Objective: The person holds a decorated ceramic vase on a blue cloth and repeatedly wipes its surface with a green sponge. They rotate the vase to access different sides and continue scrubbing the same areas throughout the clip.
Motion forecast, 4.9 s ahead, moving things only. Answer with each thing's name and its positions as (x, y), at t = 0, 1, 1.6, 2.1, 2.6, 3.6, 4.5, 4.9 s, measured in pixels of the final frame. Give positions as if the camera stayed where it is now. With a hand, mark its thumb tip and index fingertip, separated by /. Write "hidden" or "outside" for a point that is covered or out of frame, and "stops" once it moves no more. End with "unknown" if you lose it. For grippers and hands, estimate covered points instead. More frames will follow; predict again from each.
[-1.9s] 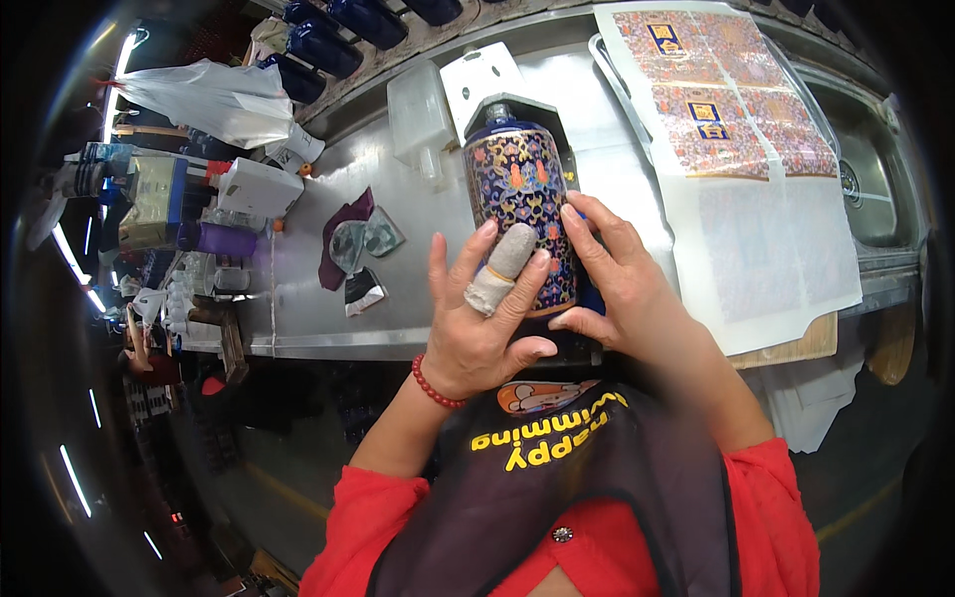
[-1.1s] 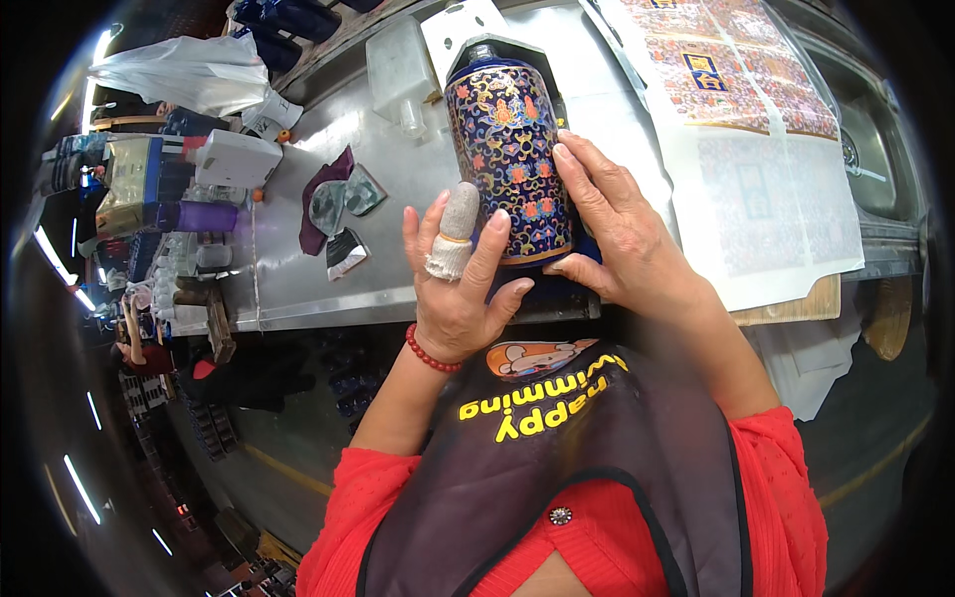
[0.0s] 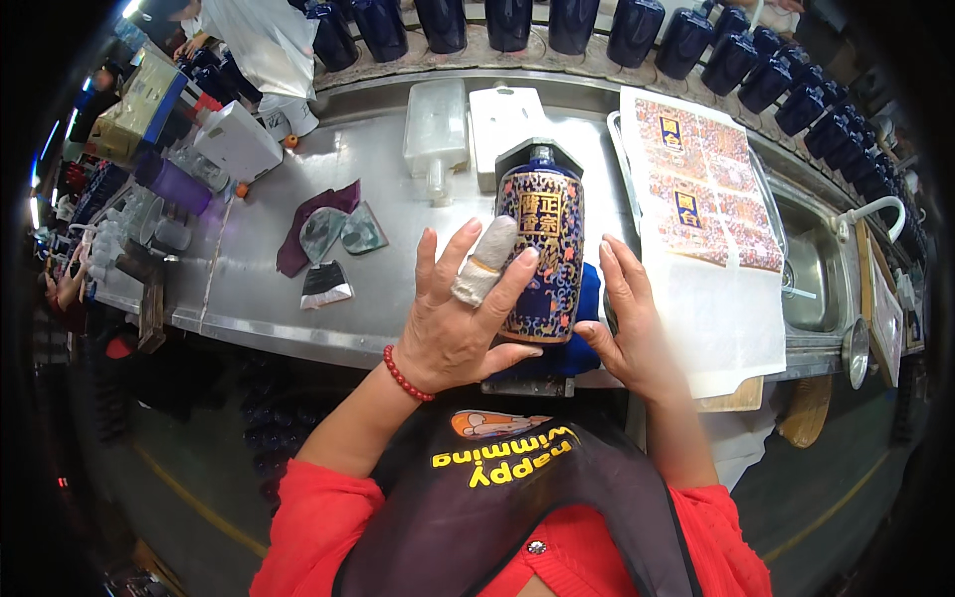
flat green scraper sponge: hidden hidden hidden hidden hidden hidden (617, 328) (617, 298)
left hand: (536, 352)/(527, 260) (535, 269)/(508, 183) (516, 313)/(513, 197) (518, 322)/(516, 194) (515, 323)/(517, 195) (527, 352)/(493, 222) (543, 349)/(494, 232) (533, 336)/(477, 230)
right hand: (571, 323)/(599, 246) (559, 322)/(581, 189) stops

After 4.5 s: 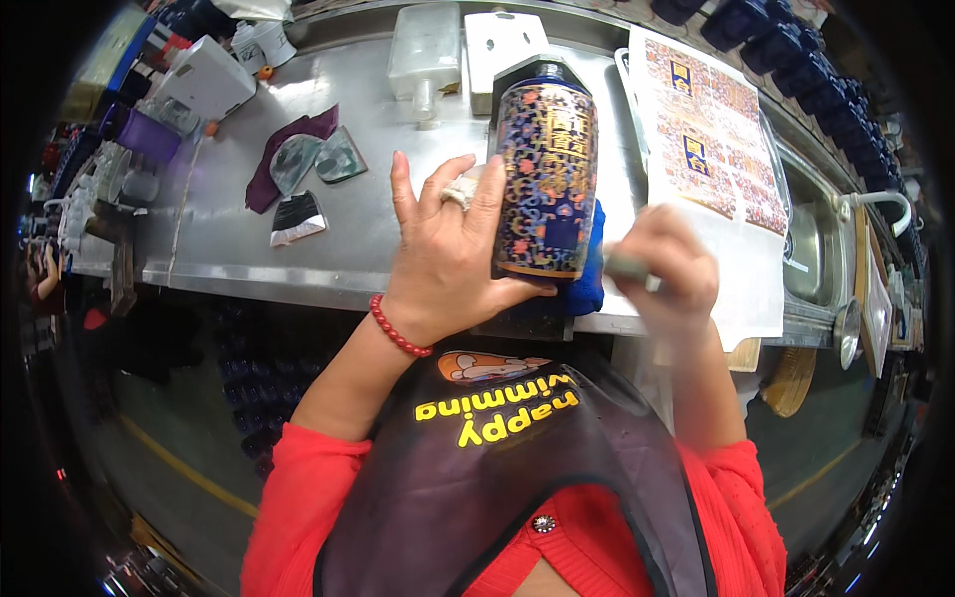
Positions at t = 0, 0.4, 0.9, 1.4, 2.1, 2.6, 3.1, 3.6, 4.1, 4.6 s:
flat green scraper sponge: (627, 269) (626, 236) (633, 230) (626, 217) (616, 164) (606, 123) (602, 118) (609, 129) (604, 126) hidden
left hand: (539, 288)/(490, 153) (529, 272)/(471, 149) (550, 293)/(542, 183) (586, 270)/(549, 156) (587, 208)/(535, 101) (566, 195)/(510, 100) (567, 205)/(511, 101) (560, 202)/(504, 101) (570, 208)/(508, 102) (567, 220)/(501, 103)
right hand: (593, 273)/(601, 241) (615, 245)/(629, 229) (644, 199)/(633, 204) (639, 183)/(626, 188) (583, 183)/(582, 116) (563, 171)/(553, 102) (559, 168)/(545, 100) (565, 178)/(561, 100) (563, 177)/(563, 102) (563, 193)/(558, 117)

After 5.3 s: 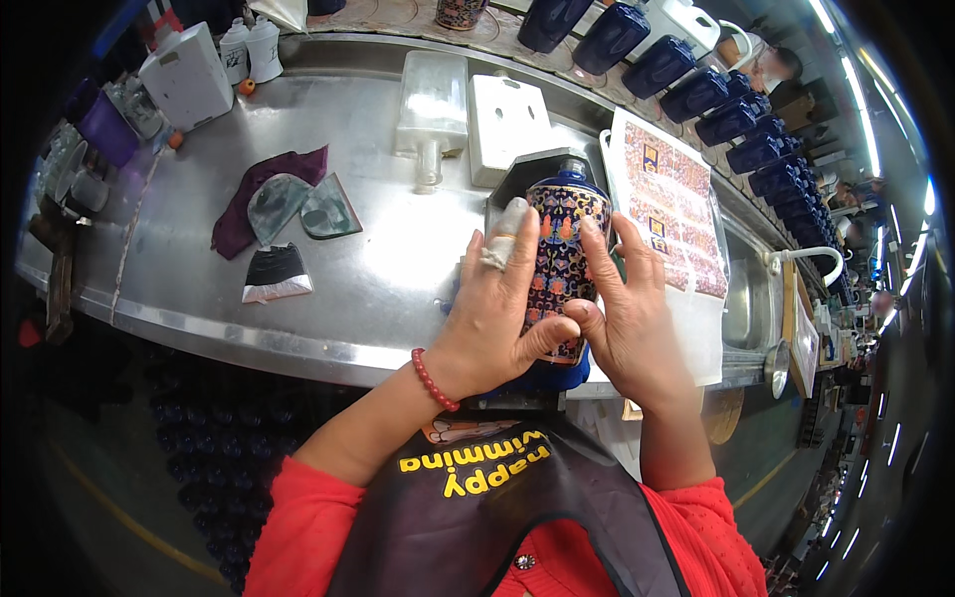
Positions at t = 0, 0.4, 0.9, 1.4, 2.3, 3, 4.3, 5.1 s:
left hand: (581, 343)/(525, 208) (582, 331)/(526, 199) (585, 322)/(526, 195) (582, 310)/(531, 191) (529, 362)/(515, 262) (546, 382)/(528, 295) (561, 364)/(523, 237) (572, 354)/(528, 220)
right hand: (564, 303)/(574, 228) (567, 289)/(589, 216) (565, 277)/(599, 204) (565, 285)/(583, 215) (565, 338)/(589, 265) (557, 379)/(560, 316) (561, 330)/(587, 251) (558, 313)/(590, 229)

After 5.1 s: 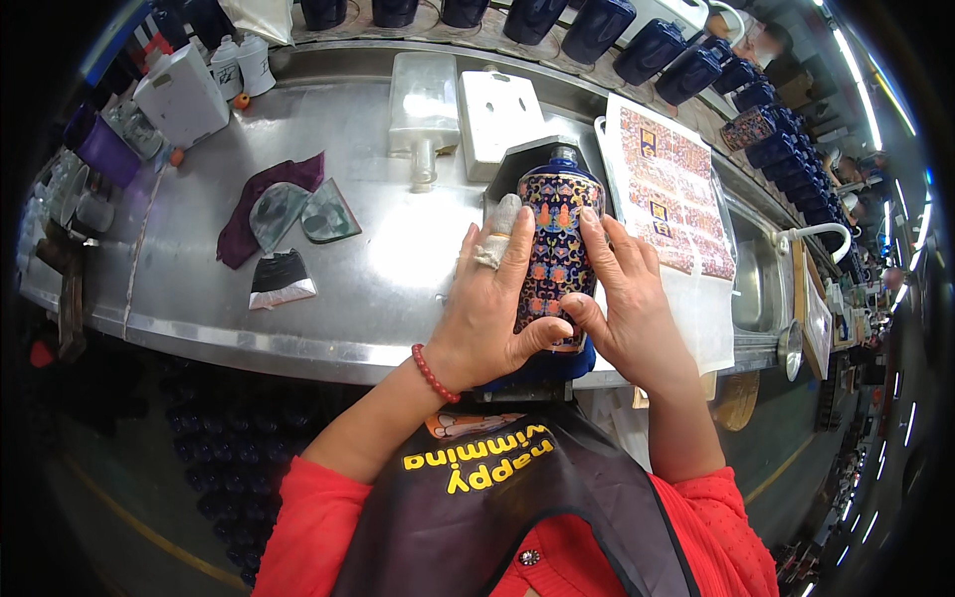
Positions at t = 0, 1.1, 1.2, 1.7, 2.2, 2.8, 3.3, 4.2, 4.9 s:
left hand: (573, 341)/(522, 210) (579, 290)/(528, 173) (581, 291)/(529, 175) (584, 274)/(541, 170) (576, 282)/(532, 175) (559, 372)/(522, 249) (553, 389)/(527, 271) (548, 413)/(525, 305) (546, 404)/(526, 305)
right hand: (558, 302)/(585, 216) (559, 265)/(580, 184) (560, 263)/(580, 184) (565, 266)/(585, 191) (567, 275)/(592, 196) (559, 331)/(570, 254) (559, 348)/(568, 275) (555, 386)/(554, 321) (554, 382)/(562, 310)

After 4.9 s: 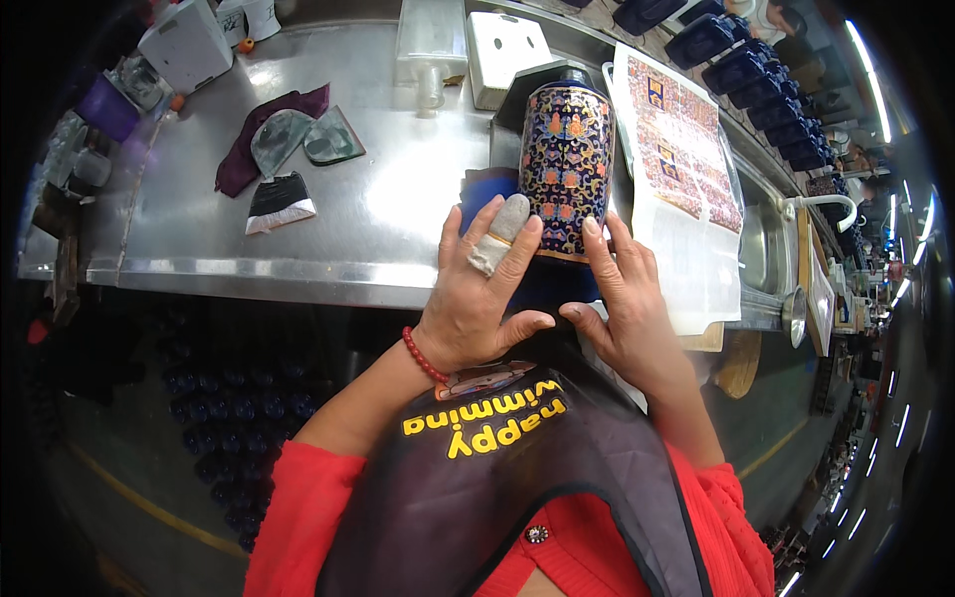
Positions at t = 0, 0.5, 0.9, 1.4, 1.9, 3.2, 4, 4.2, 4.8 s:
left hand: (555, 328)/(535, 220) (561, 327)/(535, 209) (574, 322)/(540, 195) (574, 319)/(541, 194) (558, 327)/(532, 211) (548, 332)/(546, 258) (542, 317)/(526, 243) (544, 315)/(528, 241) (538, 267)/(521, 237)
right hand: (563, 307)/(573, 226) (564, 305)/(570, 225) (566, 304)/(569, 225) (565, 305)/(569, 227) (565, 306)/(574, 225) (563, 306)/(572, 226) (570, 319)/(561, 254) stops

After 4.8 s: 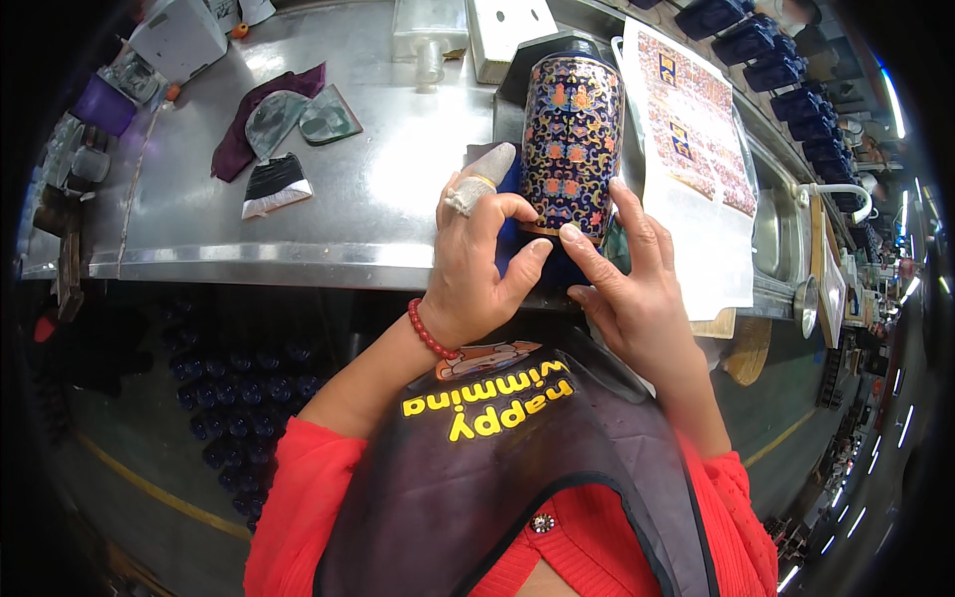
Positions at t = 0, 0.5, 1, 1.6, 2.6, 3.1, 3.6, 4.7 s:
flat green scraper sponge: (616, 243) (616, 243) (567, 234) (628, 228) (629, 142) (626, 142) (626, 144) hidden
left hand: (543, 247)/(525, 215) (545, 233)/(523, 211) (509, 242)/(511, 204) (538, 287)/(550, 235) (609, 269)/(575, 131) (631, 242)/(588, 119) (638, 210)/(583, 98) (616, 160)/(535, 66)
right hand: (583, 292)/(566, 231) (588, 291)/(574, 229) (595, 280)/(593, 261) (620, 219)/(627, 196) (623, 111)/(618, 110) (623, 110)/(618, 114) (623, 116)/(620, 117) (588, 147)/(608, 80)

